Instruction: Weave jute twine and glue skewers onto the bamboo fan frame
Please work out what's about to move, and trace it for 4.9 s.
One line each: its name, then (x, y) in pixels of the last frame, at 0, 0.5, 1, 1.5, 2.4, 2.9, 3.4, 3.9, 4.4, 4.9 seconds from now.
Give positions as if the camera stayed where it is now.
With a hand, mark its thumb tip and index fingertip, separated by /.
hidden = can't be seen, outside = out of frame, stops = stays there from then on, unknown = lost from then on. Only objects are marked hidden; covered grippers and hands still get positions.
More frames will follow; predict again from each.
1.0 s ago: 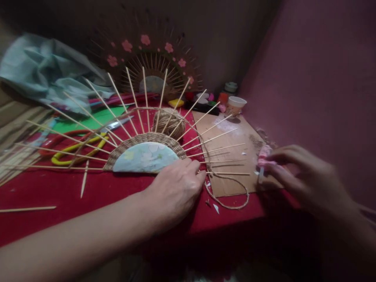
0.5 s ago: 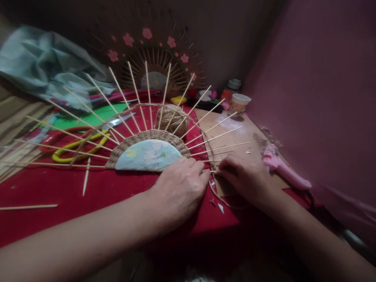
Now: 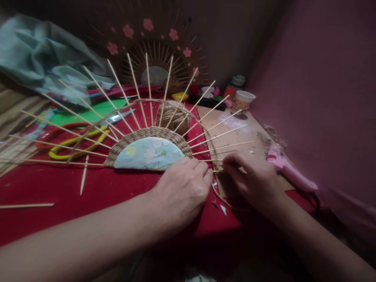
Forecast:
bamboo skewer fan frame with blue half-circle base: (149, 138) (149, 138) (148, 138) (149, 137) (150, 136) (152, 135) (158, 135) (152, 132) hidden hidden
jute twine strand: (217, 174) (217, 174) (216, 174) (216, 175) (217, 174) (222, 199) (222, 201) (222, 201) (222, 201) outside
left hand: (207, 186)/(209, 180) (209, 186)/(209, 179) (208, 186)/(209, 180) (208, 185)/(209, 180) (208, 186)/(210, 181) (166, 176)/(181, 156) (147, 169)/(170, 151) (153, 171)/(174, 149) unknown
right hand: (226, 165)/(225, 168) (222, 187)/(217, 179) (220, 186)/(219, 184) (221, 185)/(218, 181) (222, 184)/(217, 180) (253, 227)/(245, 219) (217, 131)/(220, 109) (209, 119)/(206, 107) unknown

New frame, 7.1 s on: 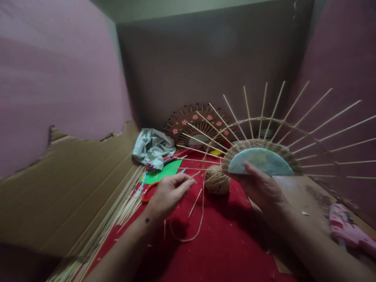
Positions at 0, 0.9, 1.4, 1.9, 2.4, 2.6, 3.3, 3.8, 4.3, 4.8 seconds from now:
bamboo skewer fan frame with blue half-circle base: (258, 147) (242, 157) (242, 158) (245, 157) (246, 156) (244, 158) (240, 170) (248, 180) stops
jute twine strand: (201, 205) (196, 202) (197, 204) (203, 198) (203, 199) (203, 199) (201, 209) (202, 215) (197, 217) (199, 212)
left hand: (195, 180)/(194, 187) (203, 184)/(203, 192) (202, 189)/(205, 183) (196, 184)/(198, 175) (195, 179)/(199, 178) (191, 183)/(192, 176) (204, 193)/(202, 197) (215, 209)/(212, 215) (207, 206)/(204, 211) (204, 204)/(201, 207)
right hand: (245, 162)/(245, 158) (241, 170)/(243, 164) (241, 170)/(244, 164) (244, 166)/(248, 161) (243, 167)/(246, 160) (242, 167)/(244, 160) (239, 179)/(239, 170) (230, 202)/(226, 203) (217, 206)/(214, 200) (217, 212)/(212, 205)

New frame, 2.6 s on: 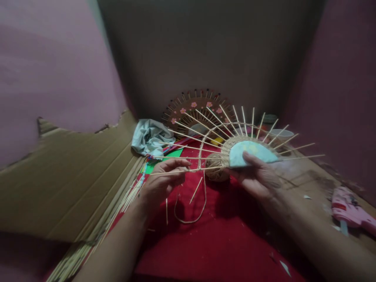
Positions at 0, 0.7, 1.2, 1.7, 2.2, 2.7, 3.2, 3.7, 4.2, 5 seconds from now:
bamboo skewer fan frame with blue half-circle base: (244, 144) (240, 157) (249, 166) (245, 167) (246, 166) (247, 167) (247, 167) (248, 167) stops
jute twine strand: (203, 186) (201, 196) (204, 203) (200, 203) (204, 197) (204, 196) (193, 194) (191, 195) (194, 184) (209, 181)
left hand: (188, 171)/(190, 165) (203, 180)/(201, 185) (214, 195)/(212, 201) (206, 193)/(204, 198) (203, 191)/(201, 194) (203, 190)/(204, 193) (181, 186)/(178, 188) (169, 188)/(169, 188) (180, 174)/(179, 172) (211, 168)/(211, 170)
right hand: (242, 154)/(245, 147) (239, 166)/(239, 157) (230, 189)/(226, 189) (217, 192)/(213, 188) (216, 199)/(211, 192) (217, 198)/(209, 192) (218, 197)/(213, 192) (219, 199)/(213, 193) (222, 203)/(211, 189) (223, 206)/(208, 192)

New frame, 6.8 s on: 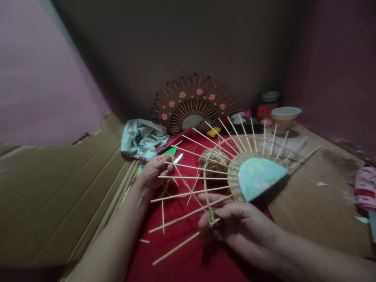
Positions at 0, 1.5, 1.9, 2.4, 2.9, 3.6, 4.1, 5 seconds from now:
jute twine strand: (186, 183) (196, 171) (196, 170) (195, 170) (191, 166) (191, 164) stops
left hand: (176, 160)/(172, 163) (188, 157)/(187, 157) (188, 154)/(186, 156) (187, 151)/(184, 156) (180, 142)/(180, 143) (182, 138)/(183, 135) (182, 138)/(182, 135) (186, 134)/(187, 132)

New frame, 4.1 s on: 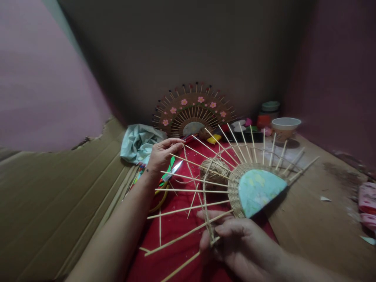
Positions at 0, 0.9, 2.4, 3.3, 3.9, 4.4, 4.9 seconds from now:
bamboo skewer fan frame with blue half-circle base: (246, 176) (246, 175) (237, 185) (235, 198) (249, 207) (232, 175) (231, 185)
jute twine strand: (191, 173) (192, 170) (195, 183) (203, 191) (216, 193) (192, 170) (208, 158)
left hand: (182, 146)/(183, 143) (186, 142)/(188, 140) (213, 152)/(217, 140) (213, 156)/(212, 140) (214, 157)/(215, 143) (108, 120)/(113, 107) (206, 165)/(210, 146)
right hand: (220, 234)/(200, 218) (220, 233)/(199, 217) (206, 263)/(187, 262) (216, 177)/(205, 173) (221, 185)/(221, 187) (224, 150)/(222, 155) (215, 160)/(211, 163)

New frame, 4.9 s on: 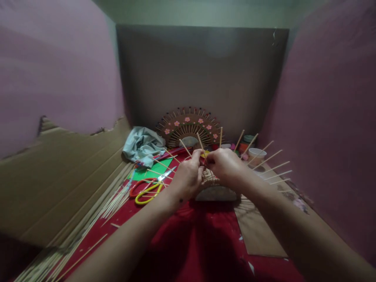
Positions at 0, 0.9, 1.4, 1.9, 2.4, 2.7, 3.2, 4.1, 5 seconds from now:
jute twine strand: (203, 163) (203, 161) (207, 162) (211, 157) (210, 144) (216, 143) (227, 163) (235, 152) (233, 151)
left hand: (201, 167)/(206, 155) (203, 174)/(206, 171) (200, 174)/(204, 160) (204, 169)/(204, 175) (204, 168)/(204, 174) (203, 167)/(203, 173) (203, 168)/(202, 158) (222, 166)/(221, 162) (223, 169)/(221, 162)
right hand: (208, 165)/(205, 167) (220, 154)/(206, 151) (218, 164)/(218, 167) (220, 153)/(218, 151) (219, 127)/(222, 128) (229, 122)/(230, 123) (247, 162)/(251, 162) (250, 145)/(253, 146) (247, 133)/(250, 136)

